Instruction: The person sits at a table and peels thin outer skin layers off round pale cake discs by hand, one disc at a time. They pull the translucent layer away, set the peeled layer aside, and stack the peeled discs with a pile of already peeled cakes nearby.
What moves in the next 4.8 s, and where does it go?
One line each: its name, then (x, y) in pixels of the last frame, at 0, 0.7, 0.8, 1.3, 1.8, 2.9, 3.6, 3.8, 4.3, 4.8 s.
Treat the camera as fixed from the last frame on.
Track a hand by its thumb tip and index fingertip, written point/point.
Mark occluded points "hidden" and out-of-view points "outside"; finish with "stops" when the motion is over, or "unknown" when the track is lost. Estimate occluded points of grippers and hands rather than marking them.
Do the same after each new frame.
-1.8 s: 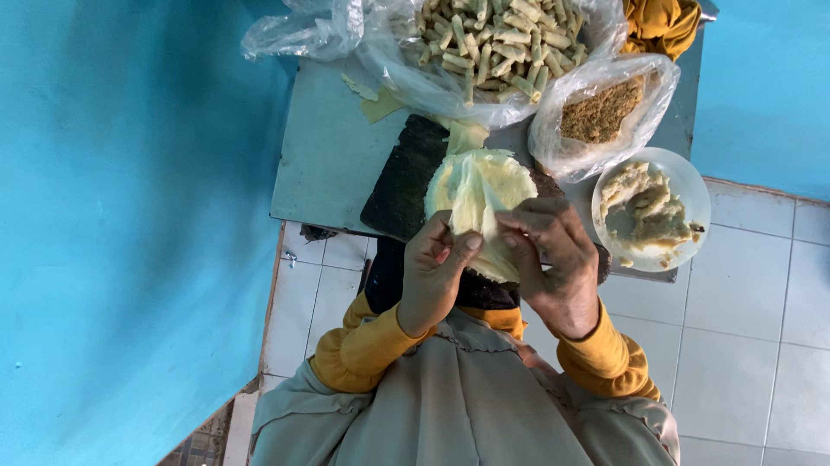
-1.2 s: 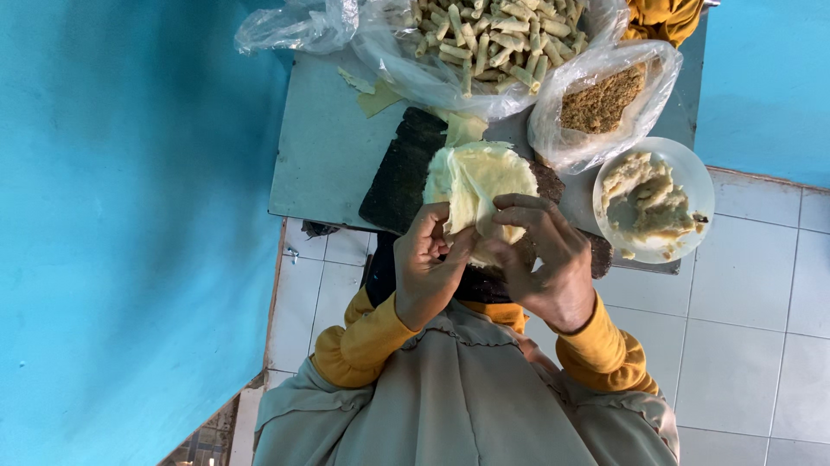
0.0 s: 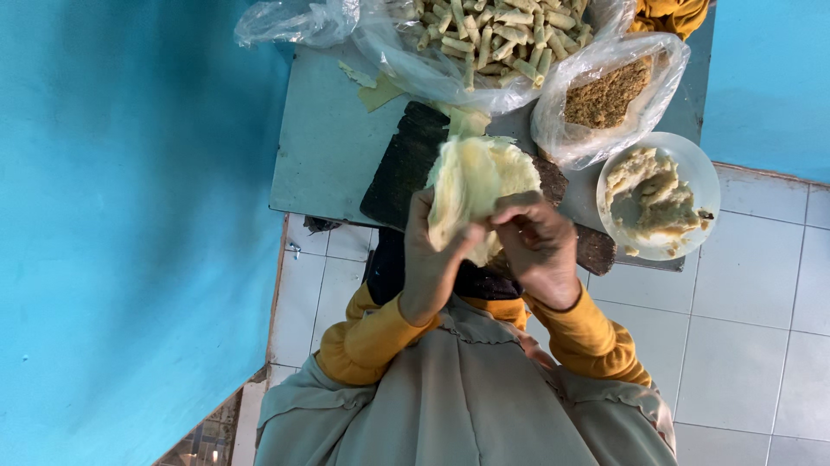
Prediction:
bunch of thin pale round wrappers: (460, 197) (448, 198) (450, 197) (335, 187) (397, 272) (412, 231) (467, 179) (450, 190) (449, 197) (360, 308)
thin pale round wrapper: hidden (513, 203) (517, 196) (594, 205) (477, 193) (486, 191) stops
thin pale round wrapper: hidden hidden hidden hidden hidden hidden hidden (501, 179) (518, 193) (554, 180)
left hand: (466, 225)/(453, 196) (437, 213)/(424, 186) (441, 213)/(427, 185) (307, 208)/(303, 177) (410, 242)/(417, 207) (368, 216)/(390, 207) (452, 218)/(468, 206) (432, 207)/(449, 201) (411, 220)/(419, 190) (377, 257)/(404, 237)
right hand: (499, 224)/(503, 217) (538, 202)/(543, 186) (525, 211)/(538, 183) (656, 175)/(637, 163) (511, 177)/(511, 155) (499, 201)/(504, 147) (492, 217)/(499, 202) (526, 184)/(525, 164) (541, 191)/(541, 174) (581, 178)/(587, 158)

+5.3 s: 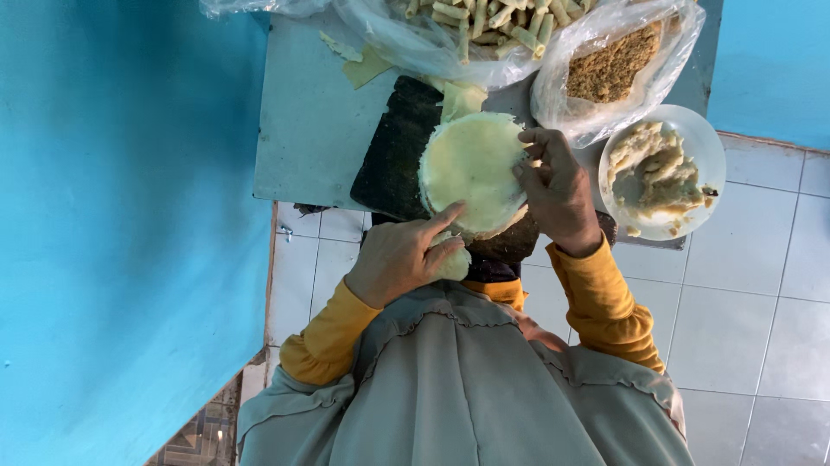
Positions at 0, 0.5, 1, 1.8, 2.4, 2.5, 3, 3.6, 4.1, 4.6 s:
bunch of thin pale round wrappers: (447, 259) (443, 274) (431, 174) (464, 162) (469, 170) (458, 179) (451, 181) (327, 228) (411, 289) (426, 270)
thin pale round wrapper: (476, 171) (471, 170) (510, 148) (510, 148) (510, 148) (510, 148) (510, 148) (510, 148) (510, 148) hidden
thin pale round wrapper: hidden hidden hidden hidden hidden (507, 182) (497, 192) (543, 184) (501, 180) (488, 178)
left hand: (460, 244)/(462, 199) (451, 257)/(456, 215) (385, 175)/(417, 173) (449, 187)/(454, 133) (445, 192)/(451, 148) (431, 192)/(435, 150) (441, 198)/(442, 176) (279, 200)/(288, 172) (432, 260)/(447, 218) (448, 249)/(452, 198)
right hand: (519, 173)/(525, 142) (478, 196)/(480, 159) (479, 217)/(495, 191) (478, 206)/(488, 195) (496, 197)/(509, 178) (520, 174)/(531, 174) (507, 190)/(511, 158) (586, 174)/(595, 170) (532, 146)/(536, 136) (503, 142)/(501, 133)

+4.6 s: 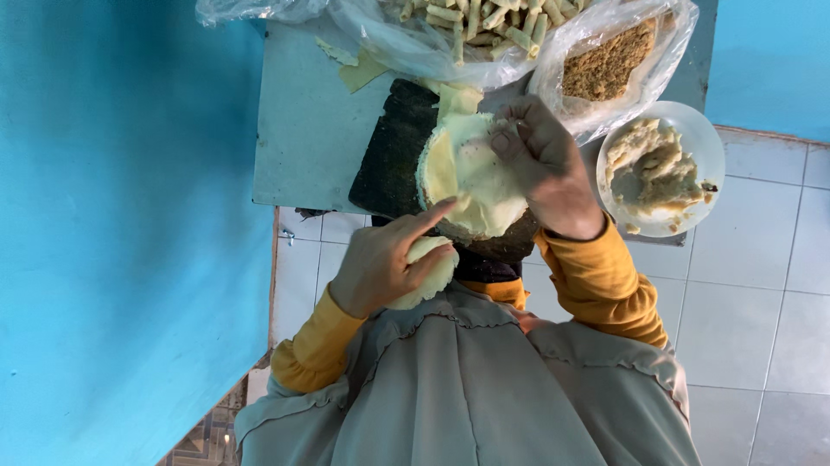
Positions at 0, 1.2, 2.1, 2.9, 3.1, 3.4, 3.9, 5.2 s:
bunch of thin pale round wrappers: (425, 272) (430, 262) (469, 181) (482, 175) (476, 170) (465, 184) (361, 203) (419, 259)
thin pale round wrapper: hidden hidden hidden (500, 202) (489, 193) (521, 167) (565, 186) (473, 167)
left hand: (448, 250)/(450, 199) (451, 245)/(446, 195) (409, 180)/(454, 157) (479, 222)/(461, 152) (470, 202)/(459, 153) (456, 195)/(469, 176) (320, 193)/(334, 168) (411, 234)/(427, 204)
right hand: (500, 141)/(498, 133) (526, 178)/(537, 135) (513, 173)/(530, 134) (528, 194)/(525, 182) (486, 216)/(495, 186) (534, 173)/(540, 165) (609, 144)/(621, 131) (436, 218)/(432, 169)

